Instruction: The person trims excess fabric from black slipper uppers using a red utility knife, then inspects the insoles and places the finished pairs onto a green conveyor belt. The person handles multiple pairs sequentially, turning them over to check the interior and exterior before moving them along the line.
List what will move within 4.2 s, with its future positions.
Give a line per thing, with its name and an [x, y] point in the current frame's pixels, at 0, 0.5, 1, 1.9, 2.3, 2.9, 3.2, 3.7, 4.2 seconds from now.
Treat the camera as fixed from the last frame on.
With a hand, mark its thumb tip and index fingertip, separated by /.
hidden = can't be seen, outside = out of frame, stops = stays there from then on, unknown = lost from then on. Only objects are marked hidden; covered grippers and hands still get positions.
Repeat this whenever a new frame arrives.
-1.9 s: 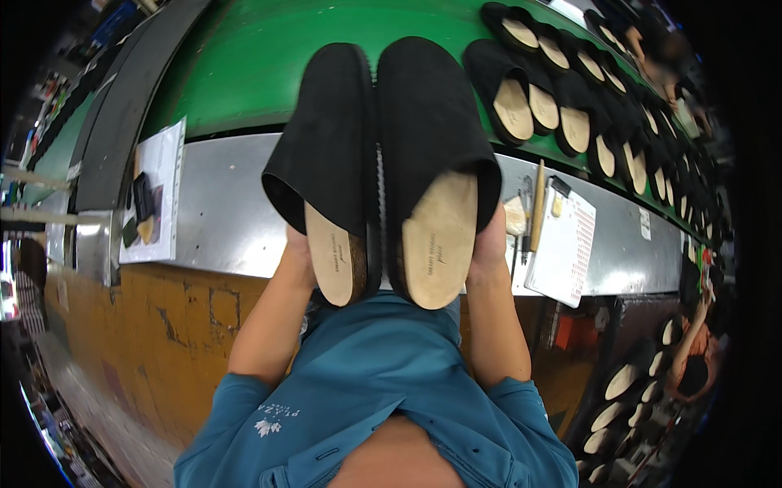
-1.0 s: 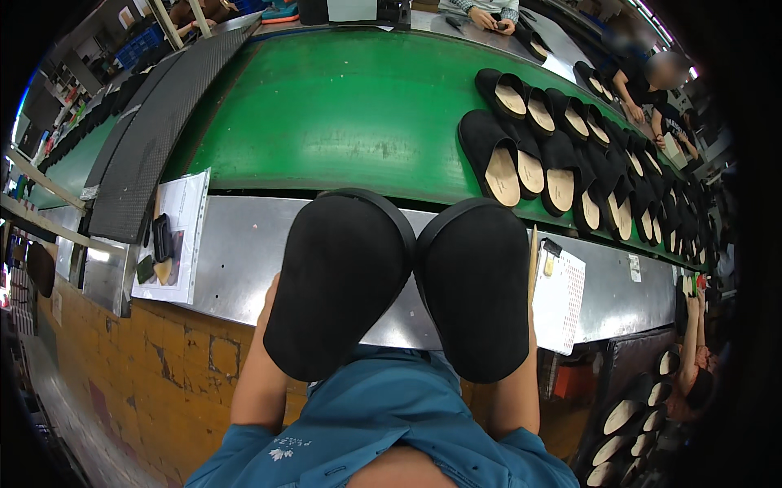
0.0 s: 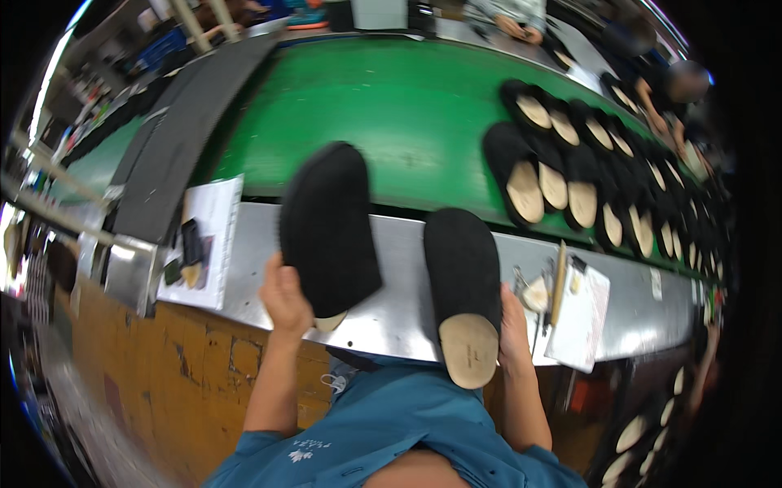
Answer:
black slipper with tan insole: [330, 232] [350, 236] [356, 241] [269, 311] [263, 305] [266, 292] [319, 312] [393, 280] [395, 267]
left hand: [279, 266]/[284, 247] [305, 282]/[302, 254] [310, 293]/[303, 261] [326, 382]/[194, 263] [310, 365]/[197, 260] [296, 350]/[208, 231] [270, 359]/[196, 241] [386, 312]/[313, 181] [388, 284]/[328, 165]
right hand: [505, 281]/[477, 279] [497, 281]/[470, 285] [497, 283]/[471, 286] [305, 350]/[280, 269] [292, 329]/[268, 261] [296, 305]/[280, 245] [513, 269]/[520, 248] [586, 280]/[590, 274] [587, 279]/[590, 276]

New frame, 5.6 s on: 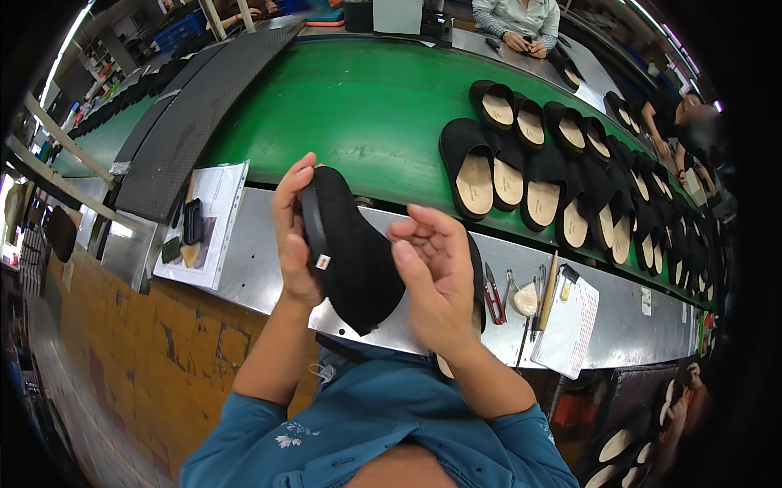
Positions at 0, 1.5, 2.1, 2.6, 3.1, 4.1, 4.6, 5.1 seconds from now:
black slipper with tan insole: [351, 253] [357, 254] [542, 274] [689, 380] hidden hidden hidden hidden
black slipper with tan insole: [475, 293] [432, 238] [584, 280] [692, 407] hidden hidden hidden hidden
black slipper with tan insole: [467, 167] [467, 167] [467, 167] [467, 167] [467, 167] [424, 189] [408, 252] [405, 245]
black slipper with tan insole: [506, 171] [506, 171] [506, 171] [506, 171] [506, 171] [468, 178] [461, 237] [458, 240]
left hand: [267, 232]/[298, 164] [317, 242]/[355, 233] [428, 272]/[432, 254] [430, 282]/[434, 271] [409, 248]/[409, 236] [391, 223]/[376, 197] [378, 273]/[355, 247] [392, 263]/[381, 233]
right hand: [399, 251]/[413, 207] [385, 291]/[407, 301] [557, 303]/[559, 315] [700, 365]/[698, 375] [593, 265]/[595, 256] [449, 184]/[453, 186] [445, 282]/[481, 252] [491, 240]/[486, 246]

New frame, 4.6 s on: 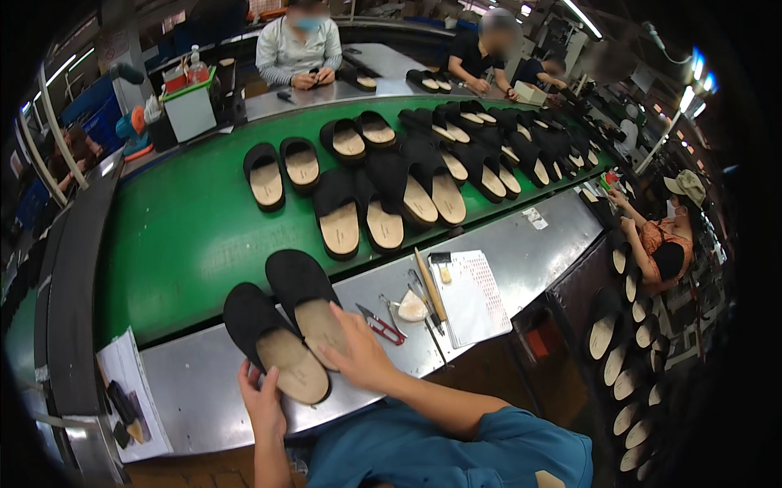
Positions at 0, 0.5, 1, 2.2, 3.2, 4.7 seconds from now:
black slipper with tan insole: [276, 344] [268, 338] [263, 329] [282, 343] [247, 351] [260, 352]
black slipper with tan insole: [308, 305] [316, 301] [332, 287] [342, 305] [336, 307] [324, 337]
left hand: [273, 370]/[246, 358] [273, 358]/[253, 338] [251, 355]/[272, 334] [240, 339]/[267, 322] [211, 371]/[226, 342] [240, 375]/[227, 356]
right hand: [326, 345]/[338, 302] [342, 285]/[346, 290] [370, 277]/[331, 286] [372, 281]/[340, 292] [383, 291]/[352, 293] [471, 258]/[474, 258]

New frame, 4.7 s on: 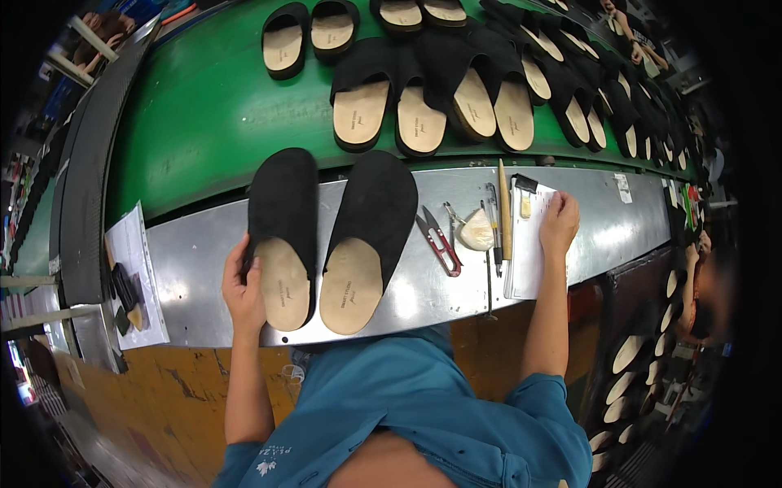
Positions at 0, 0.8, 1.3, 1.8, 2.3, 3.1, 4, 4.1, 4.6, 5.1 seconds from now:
black slipper with tan insole: [283, 238] [289, 234] [285, 232] [285, 232] [300, 254] [646, 225] stops
black slipper with tan insole: [367, 242] [367, 242] [366, 221] [366, 214] [363, 212] [662, 234] stops
black slipper with tan insole: [285, 41] [285, 41] [285, 41] [285, 41] [285, 41] [285, 41] [285, 41] [285, 41] [247, 27] [148, 132]
black slipper with tan insole: [334, 28] [334, 28] [334, 28] [334, 28] [334, 28] [334, 28] [334, 28] [334, 28] [292, 25] [201, 121]
left hand: [254, 261]/[243, 237] [267, 257]/[255, 229] [267, 254]/[253, 228] [315, 231]/[321, 210] [229, 242]/[223, 228] [236, 250]/[229, 240] [236, 239]/[237, 233] [224, 203]/[227, 196] [268, 38]/[256, 46] [197, 135]/[190, 160]
right hand: [555, 195]/[557, 196] [354, 318]/[351, 293] [306, 270]/[337, 228] [305, 266]/[329, 226] [345, 249]/[360, 248] [655, 209]/[662, 197] [275, 235]/[271, 226] [272, 239]/[268, 231] [272, 247]/[268, 239] [296, 203]/[286, 185]

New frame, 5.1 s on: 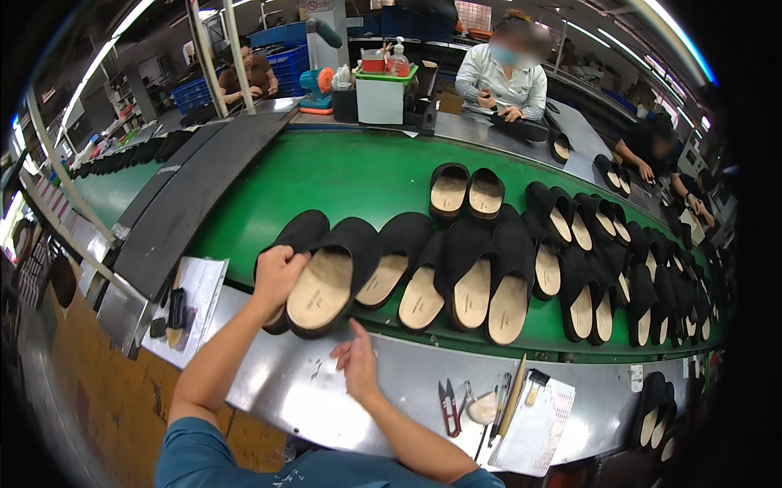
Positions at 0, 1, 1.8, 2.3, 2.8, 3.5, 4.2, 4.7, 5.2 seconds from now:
black slipper with tan insole: [290, 254] [303, 350] [316, 374] [324, 379] [318, 385] [320, 368] [323, 359] [270, 329] [296, 351]
black slipper with tan insole: [331, 277] [412, 345] [414, 366] [405, 377] [386, 385] [405, 377] [418, 374] [382, 396] [382, 396]
off-white rubber cleaning block: [483, 409] [483, 409] [483, 409] [483, 409] [483, 409] [483, 409] [483, 409] [484, 401] [449, 413]
left hand: [306, 253]/[291, 267] [302, 363]/[291, 322] [301, 363]/[337, 357] [312, 367]/[320, 336] [288, 352]/[315, 339] [278, 356]/[308, 337] [279, 364]/[307, 350] [241, 342]/[282, 317] [282, 330]/[329, 323]
right hand: [355, 342]/[352, 324] [419, 386]/[422, 364] [448, 375]/[412, 362] [454, 387]/[427, 357] [430, 381]/[430, 351] [452, 404]/[423, 385] [463, 402]/[441, 380] [474, 404]/[490, 392] [446, 411]/[463, 391]

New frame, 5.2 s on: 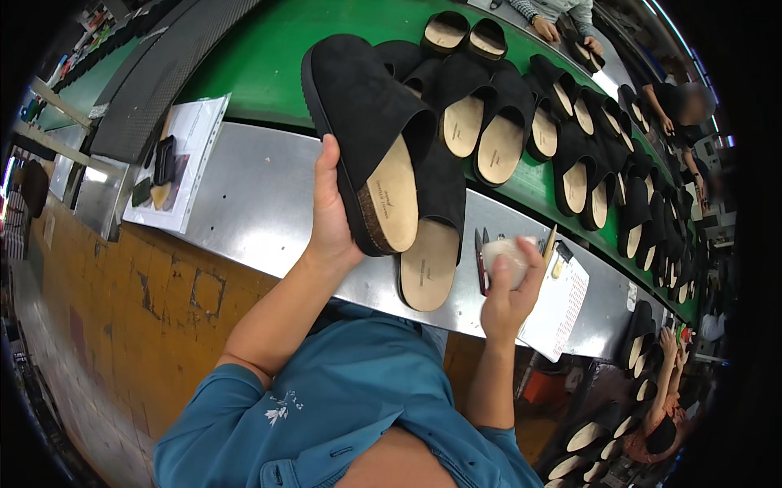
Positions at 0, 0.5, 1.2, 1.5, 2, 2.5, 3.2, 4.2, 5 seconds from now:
black slipper with tan insole: [367, 144] [358, 148] [385, 151] [372, 157] [396, 161] [397, 150] [394, 163] [504, 226] [487, 223]
red thread snips: [481, 261] [481, 261] [481, 261] [482, 248] [496, 266] [412, 318] [502, 305] hidden hidden
off-white rubber cleaning block: [505, 261] [476, 258] [505, 280] [504, 280] [502, 279] [497, 279] hidden hidden hidden
left hand: [324, 135]/[386, 129] [301, 140]/[379, 129] [320, 140]/[393, 131] [311, 147]/[377, 137] [345, 144]/[413, 146] [351, 150]/[417, 151] [325, 149]/[403, 140] [431, 272]/[455, 241] [431, 290]/[454, 237]
right hand: [500, 259]/[516, 238] [456, 257]/[473, 239] [504, 281]/[528, 268] [480, 259]/[489, 254] [511, 262]/[507, 224] [401, 301]/[409, 277] [485, 287]/[498, 269] [508, 256]/[513, 230] [494, 253]/[494, 228]

